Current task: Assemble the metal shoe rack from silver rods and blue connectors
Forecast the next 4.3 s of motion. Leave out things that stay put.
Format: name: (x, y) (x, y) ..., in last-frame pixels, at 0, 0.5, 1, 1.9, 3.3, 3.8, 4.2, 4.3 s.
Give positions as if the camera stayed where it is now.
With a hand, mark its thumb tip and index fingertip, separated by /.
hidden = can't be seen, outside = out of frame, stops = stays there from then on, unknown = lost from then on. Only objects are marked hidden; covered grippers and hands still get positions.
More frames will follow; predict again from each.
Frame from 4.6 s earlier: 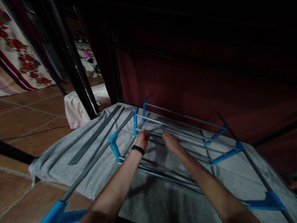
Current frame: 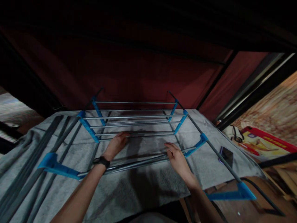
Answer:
metal shoe rack with blue connectors: (137, 139) (137, 139) (137, 139) (140, 143) hidden hidden (141, 142) (143, 141)
left hand: (126, 138)/(130, 136) (148, 136)/(151, 134) (149, 135)/(152, 133) (174, 133)/(175, 131) (175, 129)/(176, 130) (176, 129)/(177, 129) unknown
right hand: (169, 150)/(163, 146) (199, 157)/(198, 157) (188, 134)/(186, 133) (177, 131)/(176, 128) unknown

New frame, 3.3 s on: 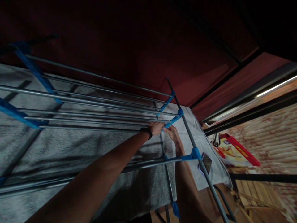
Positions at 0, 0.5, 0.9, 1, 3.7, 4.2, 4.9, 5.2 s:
metal shoe rack with blue connectors: hidden hidden (116, 136) (119, 135) (122, 133) (122, 133) (119, 134) (120, 135)
silver rod: (111, 116) (112, 116) (111, 119) (110, 120) (110, 119) (110, 119) (99, 122) (101, 123)

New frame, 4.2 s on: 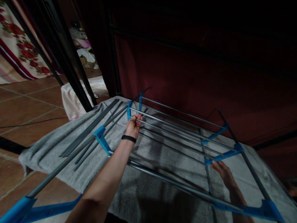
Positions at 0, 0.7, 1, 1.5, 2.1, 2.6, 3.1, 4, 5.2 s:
metal shoe rack with blue connectors: (169, 149) (168, 149) (168, 150) (169, 150) (165, 148) (168, 148) (169, 151) (164, 146) (162, 149)
silver rod: (169, 141) (169, 141) (169, 141) (169, 141) (169, 141) (169, 141) (169, 141) (169, 141) (164, 138)
left hand: (135, 117)/(135, 115) (133, 120)/(131, 120) (131, 118)/(129, 113) (130, 117)/(129, 113) (131, 116)/(131, 114) (132, 116)/(132, 115) (131, 117)/(133, 114) (168, 151)/(173, 149) (187, 157)/(194, 159)
right hand: (212, 163)/(213, 165) (219, 161)/(216, 156) (219, 159)/(216, 156) (219, 160)/(216, 157) (227, 158)/(224, 152) (226, 158)/(225, 155) (227, 158)/(225, 157) (207, 169)/(207, 163) (205, 164)/(207, 162)

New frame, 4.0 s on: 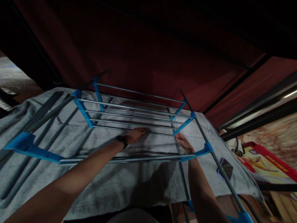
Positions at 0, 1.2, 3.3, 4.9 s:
left hand: (141, 136)/(146, 133) (160, 135)/(165, 135) (172, 135)/(174, 134) (141, 138)/(140, 138)

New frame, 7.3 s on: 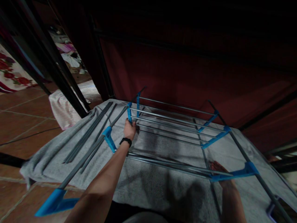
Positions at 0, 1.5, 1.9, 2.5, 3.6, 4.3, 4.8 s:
left hand: (134, 123)/(129, 119) (132, 129)/(127, 118) (136, 134)/(137, 125) (151, 151)/(152, 148) (152, 162)/(156, 159) (152, 162)/(157, 159) (132, 159)/(133, 159)
right hand: (218, 165)/(216, 164) (214, 185)/(214, 183) unknown

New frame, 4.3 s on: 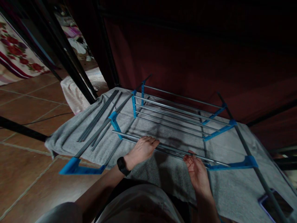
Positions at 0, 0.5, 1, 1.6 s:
left hand: (153, 147)/(158, 145) (135, 142)/(136, 143) (118, 133)/(119, 135) (121, 129)/(119, 126)

